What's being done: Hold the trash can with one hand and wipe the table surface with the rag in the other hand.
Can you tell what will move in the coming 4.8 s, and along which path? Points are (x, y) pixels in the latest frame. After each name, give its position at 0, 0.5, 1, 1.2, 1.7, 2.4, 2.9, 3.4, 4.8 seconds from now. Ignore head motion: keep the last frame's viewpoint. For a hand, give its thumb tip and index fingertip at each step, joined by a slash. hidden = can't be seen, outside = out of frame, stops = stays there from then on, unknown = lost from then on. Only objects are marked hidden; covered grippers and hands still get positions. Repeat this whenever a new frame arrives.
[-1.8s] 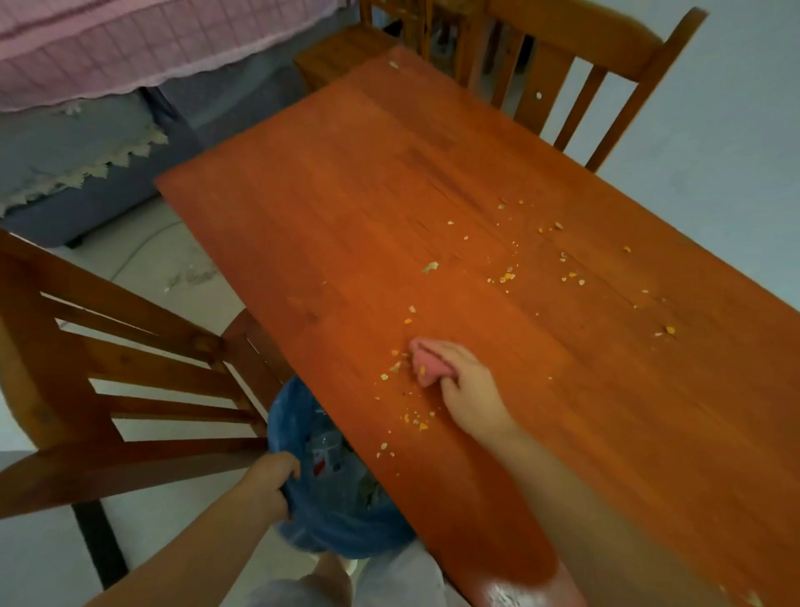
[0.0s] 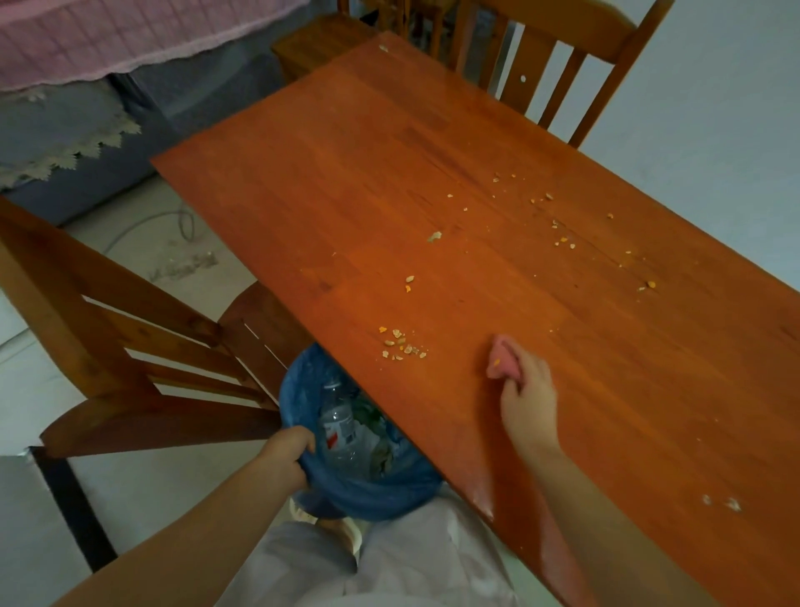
blue plastic trash can: (358, 438) (358, 435) (334, 438) (352, 436) (356, 436) (353, 432) (355, 433) (372, 444) (389, 559)
pink rag: (504, 359) (430, 373) (352, 389) (402, 316) (371, 309) (295, 206) (357, 261) (405, 323) outside
left hand: (317, 452)/(319, 443) (309, 445)/(318, 434) (304, 442)/(311, 434) (298, 446)/(305, 433) (296, 449)/(306, 422) (301, 440)/(309, 413) (311, 441)/(320, 417) (335, 449)/(336, 424) (316, 555)/(329, 540)

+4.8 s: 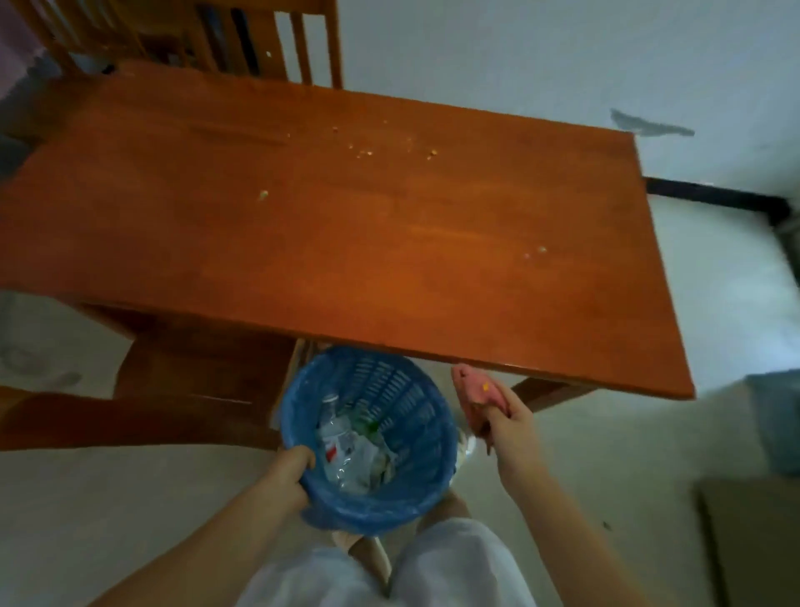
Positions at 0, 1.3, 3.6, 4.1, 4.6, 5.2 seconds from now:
blue plastic trash can: (369, 438) outside (528, 73) (461, 98) (412, 125) (410, 119)
pink rag: (476, 395) outside outside (419, 4) (239, 107) (328, 141)
left hand: (309, 472)/(317, 462) (774, 429)/(786, 433) (554, 81)/(544, 90) (489, 106)/(484, 108) (441, 118)/(439, 121) (434, 101)/(435, 119)
right hand: (479, 400)/(470, 372) outside outside/(517, 1) (415, 8)/(419, 1) (252, 108)/(249, 118) (324, 133)/(324, 146)

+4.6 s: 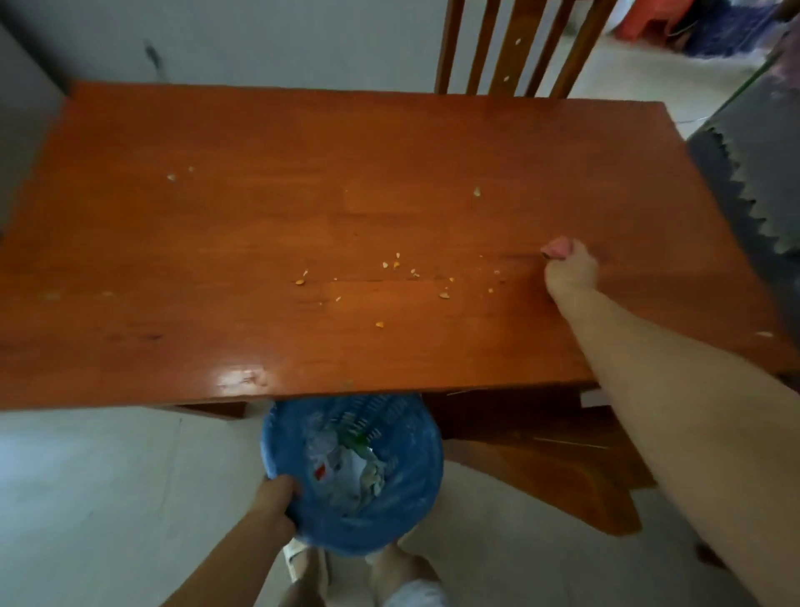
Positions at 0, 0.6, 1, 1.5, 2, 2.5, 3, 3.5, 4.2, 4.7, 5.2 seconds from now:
blue plastic trash can: (352, 468) (353, 451) (320, 463) (319, 462) (295, 460) (287, 459) (259, 470) (317, 456) (360, 433) (365, 433) (353, 445)
pink rag: (558, 249) (442, 274) (304, 400) (502, 259) (314, 324) (343, 267) (234, 387) (508, 263) (577, 256) (407, 320) (462, 207)
left hand: (299, 496)/(302, 486) (311, 494)/(308, 472) (280, 486)/(287, 478) (265, 484)/(273, 469) (241, 487)/(246, 472) (228, 491)/(239, 482) (210, 500)/(220, 485) (265, 479)/(272, 456) (330, 431)/(341, 417) (339, 427)/(347, 416) (311, 447)/(315, 451)
right hand: (546, 260)/(543, 255) (453, 287)/(441, 258) (322, 416)/(293, 394) (499, 271)/(507, 254) (335, 328)/(304, 307) (346, 278)/(332, 249) (248, 389)/(218, 374) (503, 267)/(493, 261) (578, 271)/(570, 253) (429, 331)/(398, 309) (477, 219)/(469, 201)

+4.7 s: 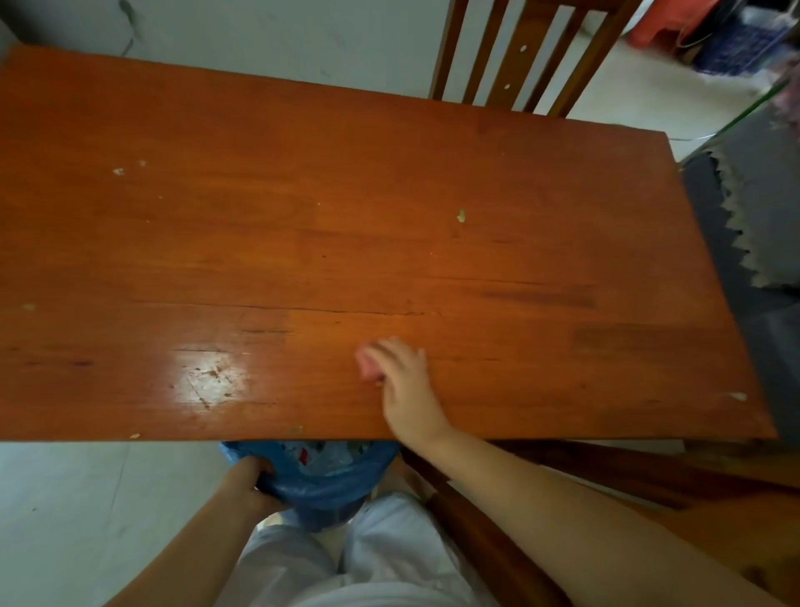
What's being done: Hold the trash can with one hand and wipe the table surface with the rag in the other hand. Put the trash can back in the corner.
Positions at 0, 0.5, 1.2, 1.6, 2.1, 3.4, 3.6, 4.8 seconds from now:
blue plastic trash can: (315, 477) (303, 482) (246, 478) (226, 482) (138, 504) (31, 531) (10, 525) outside
pink rag: (370, 362) (444, 231) (220, 286) (274, 318) outside outside outside outside
left hand: (288, 469)/(297, 458) (256, 487)/(263, 486) (213, 486)/(220, 480) (186, 513)/(197, 500) (85, 558)/(108, 533) outside outside outside
right hand: (392, 375)/(362, 348) (459, 249)/(452, 226) (254, 289)/(221, 268) (302, 329)/(268, 298) (58, 453)/outside outside outside outside

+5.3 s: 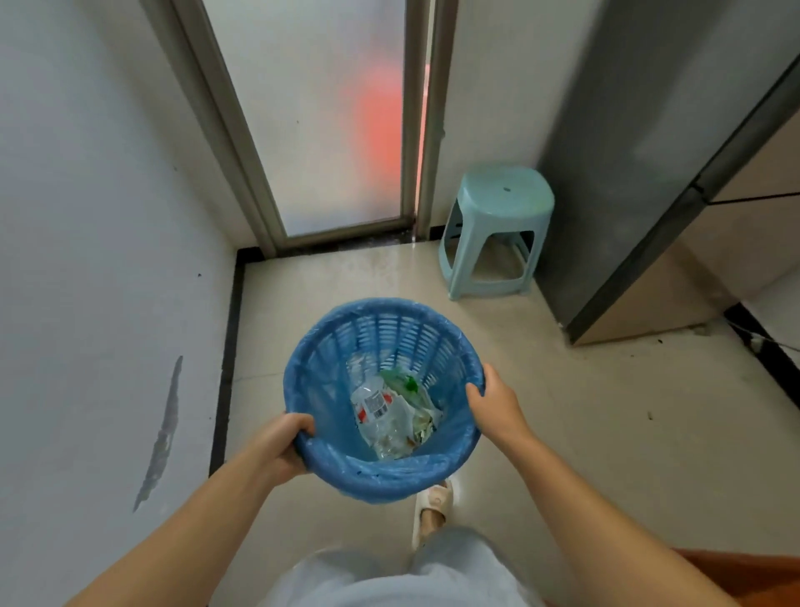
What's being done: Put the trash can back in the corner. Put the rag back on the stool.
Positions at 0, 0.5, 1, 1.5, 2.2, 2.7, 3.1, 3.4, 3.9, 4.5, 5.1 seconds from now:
blue plastic trash can: (384, 398) (374, 263) (295, 179) (258, 193) (266, 256) stops
left hand: (317, 440)/(326, 419) (315, 257)/(315, 255) (236, 167)/(239, 170) (232, 192)/(229, 190) (247, 256)/(244, 257) (223, 184)/(219, 192) (204, 87)/(192, 75) (214, 84)/(198, 70) (314, 143)/(296, 132) (523, 213)/(529, 203) (685, 415)/(724, 433)
right hand: (469, 382)/(466, 366) (433, 224)/(429, 217) (332, 137)/(330, 133) (274, 150)/(266, 153) (276, 225)/(273, 227) (251, 162)/(245, 165) (237, 62)/(223, 61) (235, 56)/(218, 42) (248, 100)/(225, 93) (436, 194)/(430, 215) (573, 474)/(584, 537)

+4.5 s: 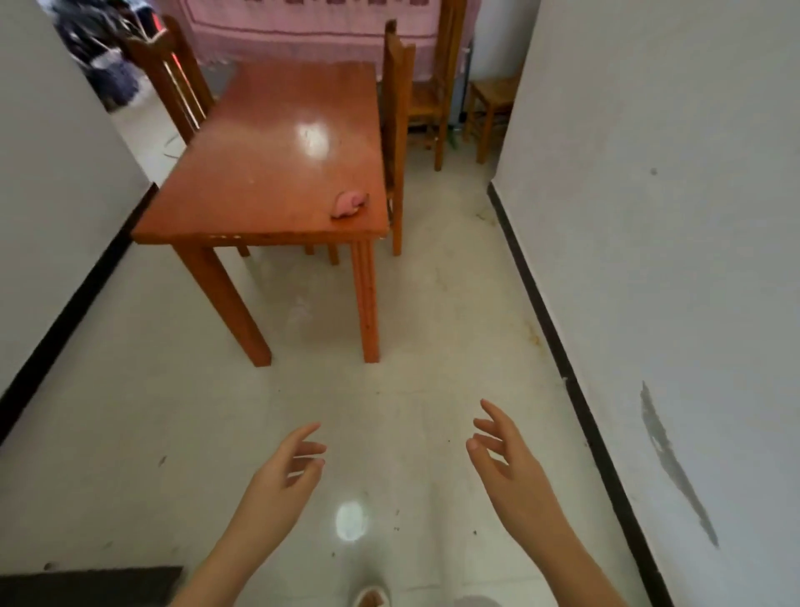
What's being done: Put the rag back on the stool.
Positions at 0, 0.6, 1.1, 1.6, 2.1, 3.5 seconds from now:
pink rag: (349, 204) (349, 204) (349, 204) (352, 199) (433, 283) outside
left hand: (319, 464)/(330, 427) (314, 240)/(314, 216) (306, 186)/(305, 177) (317, 195)/(323, 194) (395, 228)/(419, 229) outside
right hand: (466, 437)/(476, 396) (407, 210)/(411, 196) (326, 189)/(343, 173) (349, 200)/(348, 191) (425, 278)/(442, 266) outside

